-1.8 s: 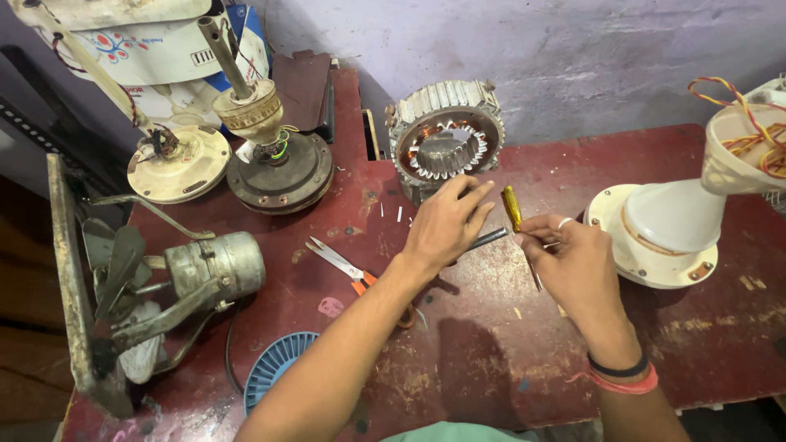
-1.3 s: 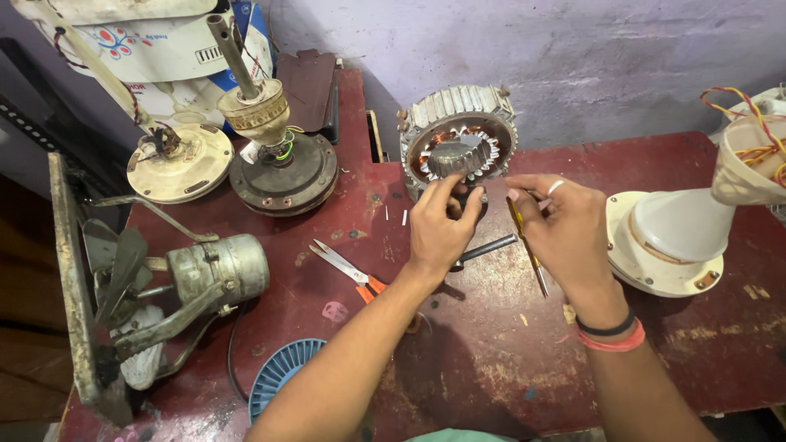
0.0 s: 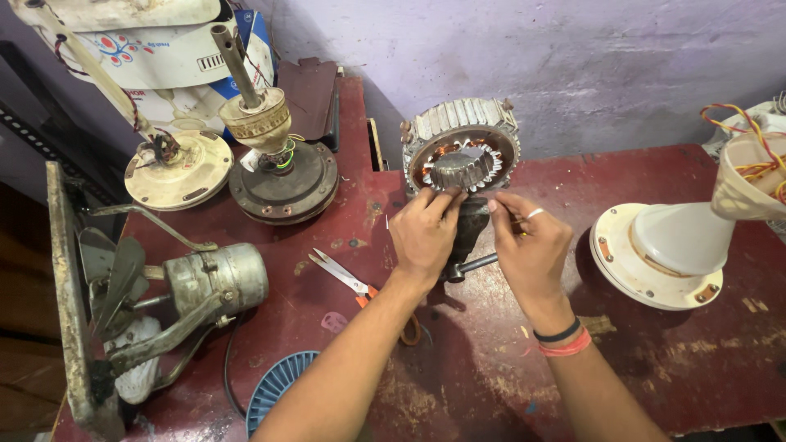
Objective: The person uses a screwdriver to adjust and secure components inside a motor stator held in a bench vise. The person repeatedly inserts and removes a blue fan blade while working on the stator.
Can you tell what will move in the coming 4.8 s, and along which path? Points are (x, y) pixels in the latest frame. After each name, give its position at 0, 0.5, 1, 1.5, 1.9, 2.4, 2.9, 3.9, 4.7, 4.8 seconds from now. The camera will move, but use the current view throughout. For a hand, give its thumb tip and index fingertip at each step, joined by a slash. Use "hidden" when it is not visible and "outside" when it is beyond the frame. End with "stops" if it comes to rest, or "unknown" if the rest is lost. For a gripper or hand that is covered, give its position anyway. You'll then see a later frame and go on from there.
left hand: (462, 196)/(457, 192) (463, 195)/(457, 187) (467, 199)/(462, 181) (473, 199)/(464, 172) (472, 213)/(460, 164) (459, 217)/(461, 162) (460, 214)/(464, 159) (466, 177)/(462, 169) (459, 186)/(457, 171) (460, 194)/(458, 169)
right hand: (494, 202)/(499, 193) (490, 201)/(494, 197) (493, 182)/(490, 184) (501, 188)/(500, 190) (503, 175)/(499, 184) (472, 201)/(476, 188) (476, 199)/(479, 191) (479, 204)/(484, 193) (481, 182)/(487, 174) (474, 183)/(481, 175)

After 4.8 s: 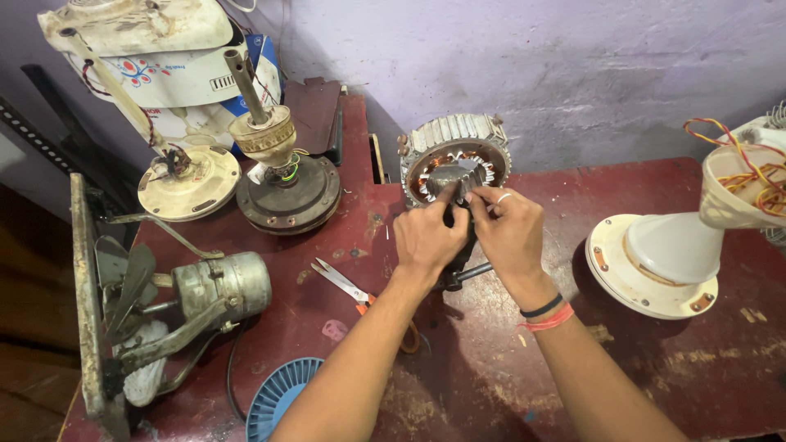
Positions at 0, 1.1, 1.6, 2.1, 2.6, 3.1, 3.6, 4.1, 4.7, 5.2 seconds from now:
left hand: (457, 205)/(455, 181) (479, 198)/(456, 153) (473, 193)/(461, 172) (470, 171)/(480, 189) (470, 209)/(458, 188) (469, 202)/(460, 177) (470, 208)/(459, 180) (497, 222)/(485, 202) (521, 248)/(521, 237) (520, 260)/(520, 255)
right hand: (470, 194)/(476, 186) (483, 187)/(487, 189) (490, 191)/(491, 193) (489, 197)/(493, 200) (487, 193)/(489, 196) (491, 126)/(481, 133) (480, 153)/(467, 150) (476, 148)/(467, 151) (476, 145)/(475, 155) (475, 150)/(473, 160)

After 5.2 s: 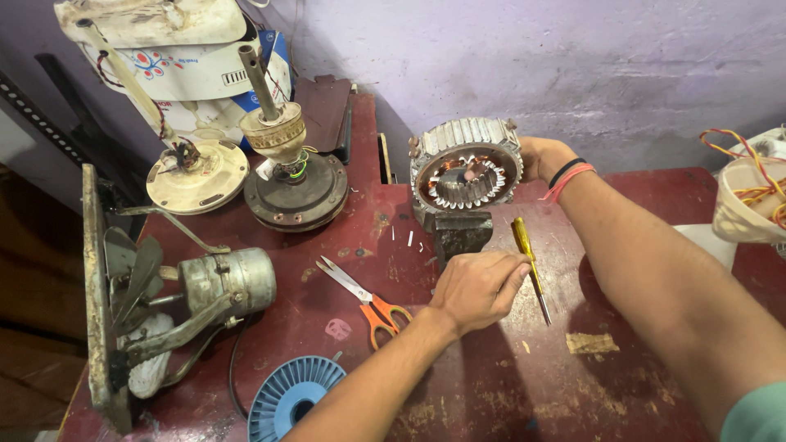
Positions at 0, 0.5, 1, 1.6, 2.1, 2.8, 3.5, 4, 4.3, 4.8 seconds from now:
left hand: (525, 269)/(526, 265) (513, 269)/(514, 263) (505, 282)/(507, 269) (464, 225)/(465, 205) (467, 228)/(468, 200) (468, 238)/(465, 195) (475, 237)/(480, 205) (473, 240)/(480, 208) stops
right hand: (482, 155)/(479, 165) (546, 160)/(550, 170) (470, 215)/(475, 204) (477, 211)/(483, 206) (521, 180)/(515, 180) (487, 155)/(479, 160) (491, 146)/(488, 156) (486, 154)/(480, 164) (505, 134)/(487, 143) (492, 197)/(484, 157)

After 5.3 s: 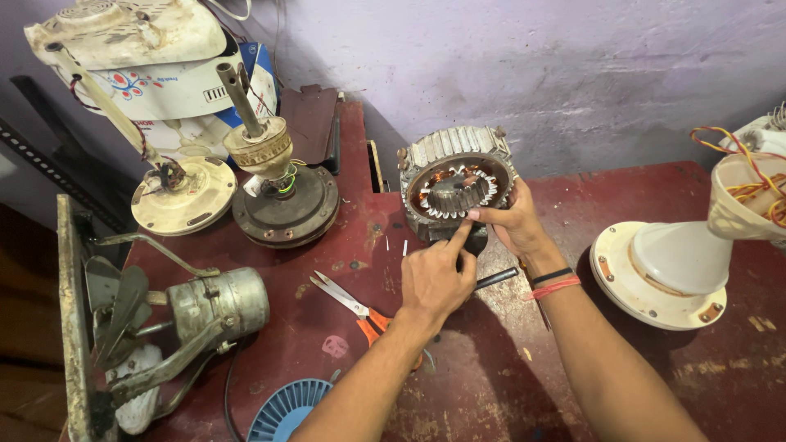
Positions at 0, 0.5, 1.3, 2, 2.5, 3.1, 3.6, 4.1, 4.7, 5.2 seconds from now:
left hand: (466, 251)/(470, 218) (465, 248)/(468, 221) (504, 270)/(487, 264) (497, 281)/(509, 266) (501, 287)/(512, 277) (502, 284)/(510, 272) (464, 239)/(465, 216) (460, 236)/(464, 214) stops

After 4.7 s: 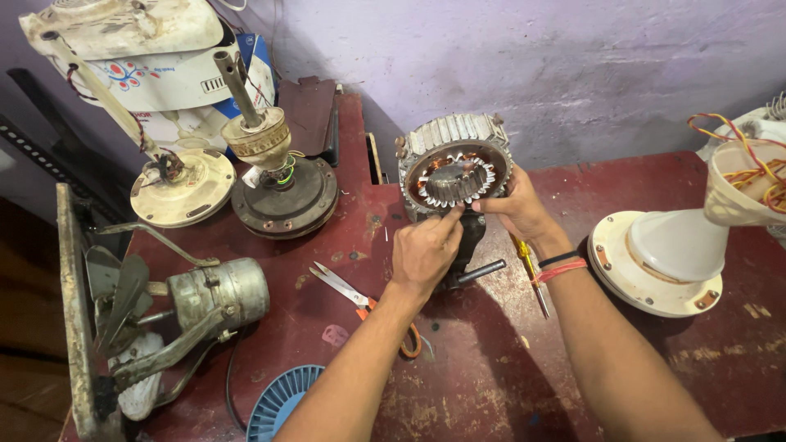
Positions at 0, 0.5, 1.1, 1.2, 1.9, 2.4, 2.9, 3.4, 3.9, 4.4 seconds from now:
left hand: (458, 220)/(462, 204) (459, 220)/(460, 208) (461, 217)/(461, 203) (461, 216)/(461, 201) (471, 220)/(463, 210) (468, 225)/(471, 204) (470, 227)/(482, 199) (474, 229)/(483, 204) (484, 230)/(482, 210) (484, 233)/(482, 205)
right hand: (474, 207)/(473, 162) (472, 208)/(469, 162) (468, 208)/(464, 164) (468, 206)/(464, 165) (466, 195)/(470, 151) (491, 218)/(501, 205) (491, 244)/(496, 233) (496, 293)/(495, 281) (491, 298)/(488, 292) (500, 255)/(483, 251)

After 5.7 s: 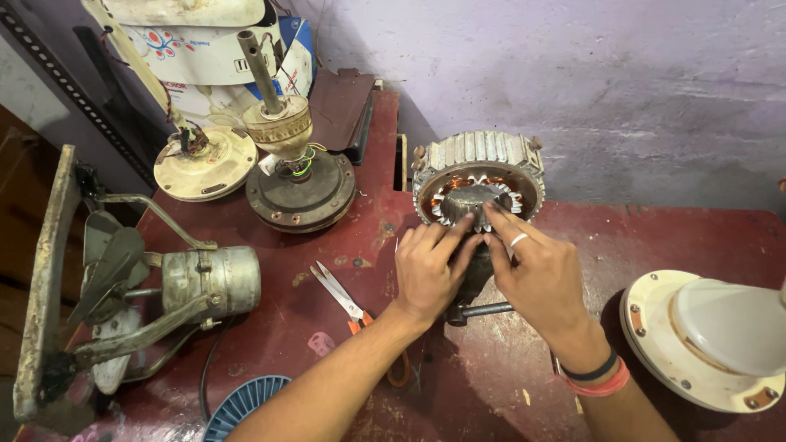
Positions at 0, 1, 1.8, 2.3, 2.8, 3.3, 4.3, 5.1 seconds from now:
left hand: (479, 238)/(469, 217) (480, 237)/(477, 215) (480, 241)/(477, 209) (479, 244)/(480, 216) (483, 253)/(488, 236) (481, 253)/(485, 236) (501, 267)/(501, 258) (480, 272)/(488, 270)
right hand: (488, 236)/(487, 203) (497, 245)/(504, 218) (560, 145)/(500, 158) (568, 151)/(493, 159) (560, 164)/(490, 167) (560, 181)/(504, 179) (571, 187)/(508, 179) (574, 187)/(511, 180)

